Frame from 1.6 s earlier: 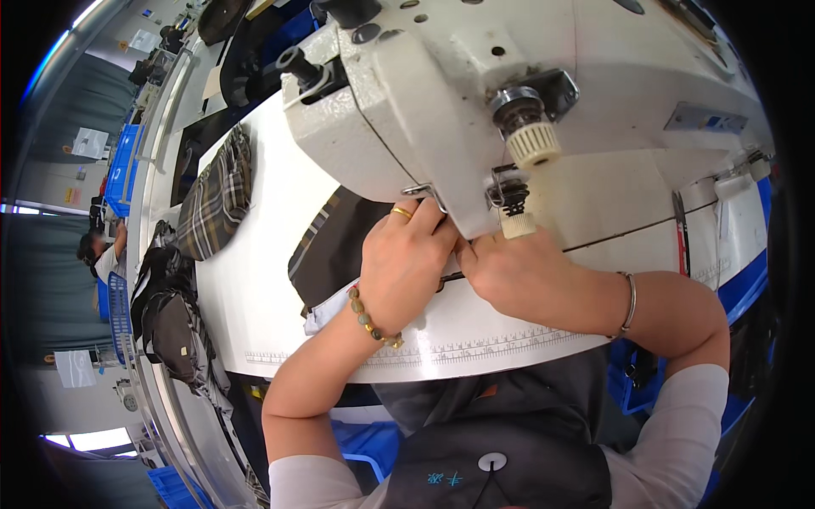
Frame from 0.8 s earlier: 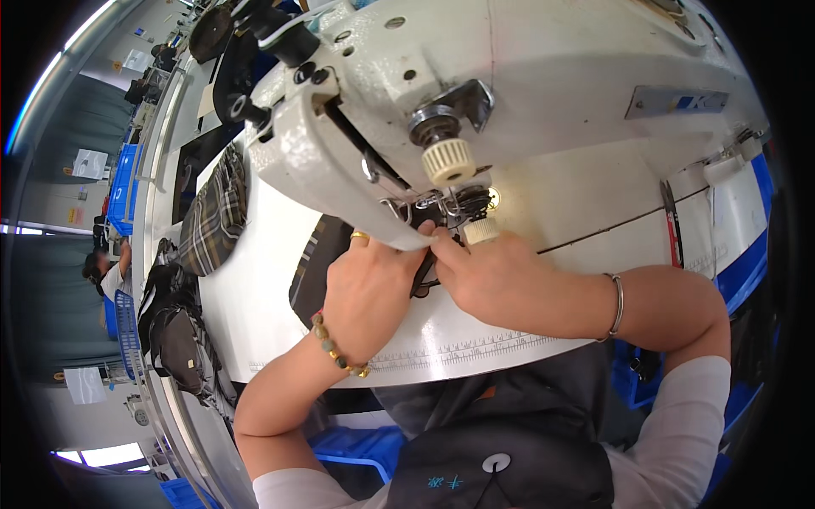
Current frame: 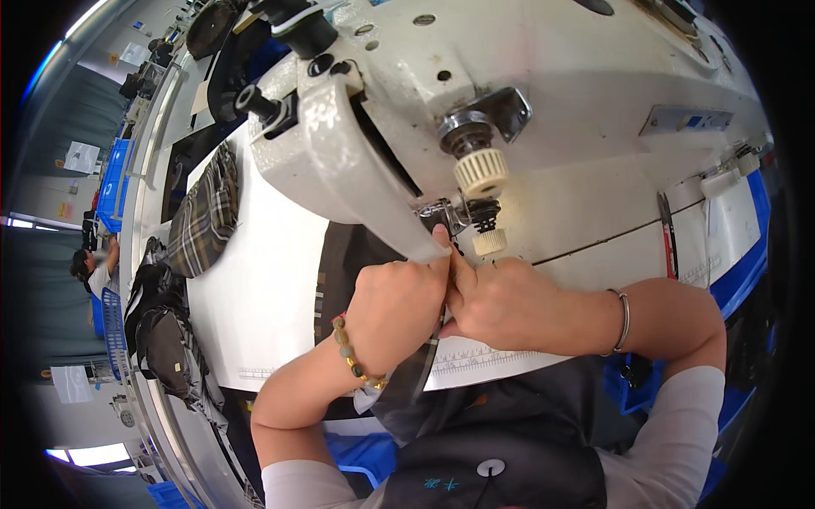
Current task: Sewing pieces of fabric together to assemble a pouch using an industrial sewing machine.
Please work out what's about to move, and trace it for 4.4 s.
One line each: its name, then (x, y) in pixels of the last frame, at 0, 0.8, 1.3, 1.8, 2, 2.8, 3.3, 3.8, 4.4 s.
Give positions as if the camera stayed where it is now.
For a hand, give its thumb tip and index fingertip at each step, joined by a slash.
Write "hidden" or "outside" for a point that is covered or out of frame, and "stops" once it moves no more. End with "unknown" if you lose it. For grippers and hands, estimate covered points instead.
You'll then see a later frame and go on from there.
dark fabric pouch panel with plaid backing and beige patch: (369, 261) (380, 273) (381, 257) (386, 288) (388, 288) (366, 266) (398, 252) (397, 253) (339, 240)
left hand: (428, 295)/(426, 269) (428, 325)/(446, 263) (433, 295)/(446, 248) (434, 345)/(450, 286) (438, 345)/(452, 285) (427, 308)/(428, 262) (418, 315)/(443, 298) (424, 316)/(449, 292) (412, 257)/(430, 246)
right hand: (462, 317)/(470, 295) (467, 327)/(468, 313) (471, 304)/(465, 284) (472, 339)/(472, 320) (475, 343)/(477, 323) (473, 298)/(476, 282) (468, 331)/(461, 305) (478, 352)/(479, 328) (478, 289)/(469, 265)

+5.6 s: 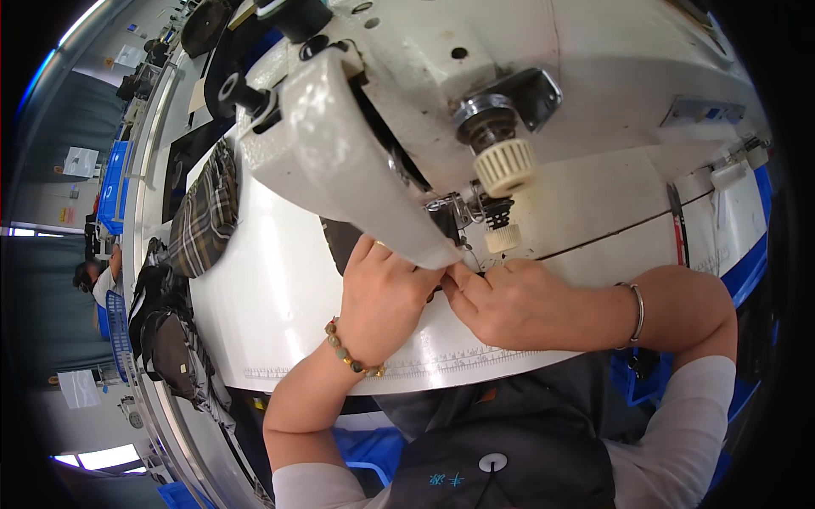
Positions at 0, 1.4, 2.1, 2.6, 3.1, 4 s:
dark fabric pouch panel with plaid backing and beige patch: (346, 235) (339, 230) (328, 241) (336, 266) (338, 272) (321, 250)
left hand: (429, 274)/(447, 250) (408, 247)/(433, 225) (417, 260)/(428, 226) (435, 280)/(449, 259) (434, 292)/(452, 266) (416, 240)/(416, 226)
right hand: (477, 304)/(460, 277) (470, 283)/(458, 262) (474, 277)/(471, 267) (483, 313)/(476, 291) (484, 323)/(482, 305) (486, 284)/(469, 264)

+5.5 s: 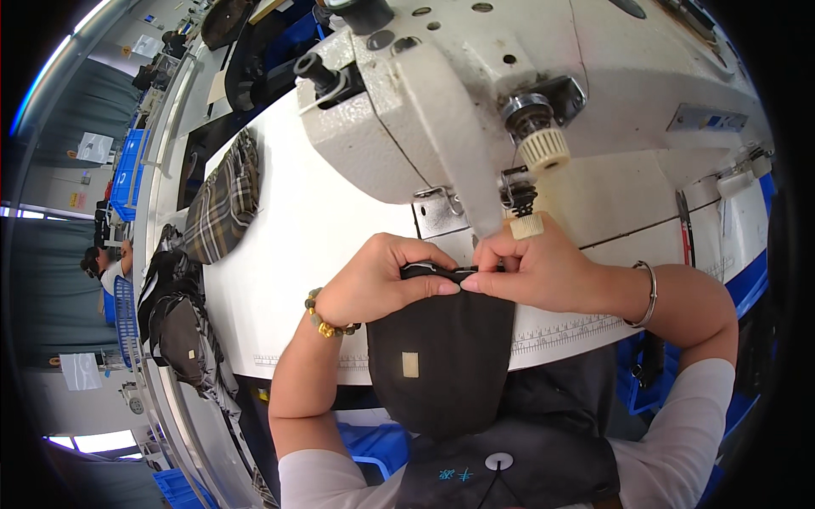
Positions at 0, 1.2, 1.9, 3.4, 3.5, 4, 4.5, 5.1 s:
dark fabric pouch panel with plaid backing and beige patch: (439, 346) (422, 350) (367, 276) (357, 226) (358, 233) (381, 261) (420, 283) (422, 286)
left hand: (450, 290)/(451, 272) (438, 296)/(442, 284) (433, 255)/(444, 223) (443, 243)/(460, 219) (444, 244)/(459, 219) (456, 254)/(460, 224) (478, 366)/(471, 309) (463, 376)/(462, 356)
right hand: (472, 287)/(494, 285) (477, 267)/(484, 263) (482, 274)/(485, 267) (501, 253)/(501, 249) (501, 253)/(503, 250) (503, 252)/(509, 250) (502, 254)/(511, 250) (487, 375)/(493, 354)

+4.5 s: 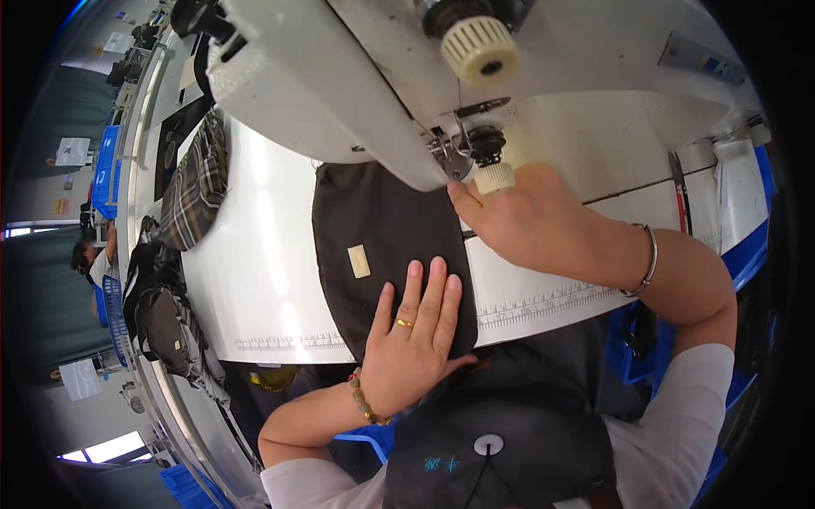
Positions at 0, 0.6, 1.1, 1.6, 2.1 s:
dark fabric pouch panel with plaid backing and beige patch: (392, 252) (395, 256) (393, 230) (402, 218) (389, 184)
left hand: (460, 339)/(449, 278) (444, 351)/(441, 330) (449, 315)/(462, 266) (438, 248)/(423, 186) (417, 193)/(394, 173)
right hand: (480, 217)/(489, 213) (470, 349)/(474, 326) (488, 342)/(488, 310) (478, 292)/(473, 256) (470, 255)/(470, 229)

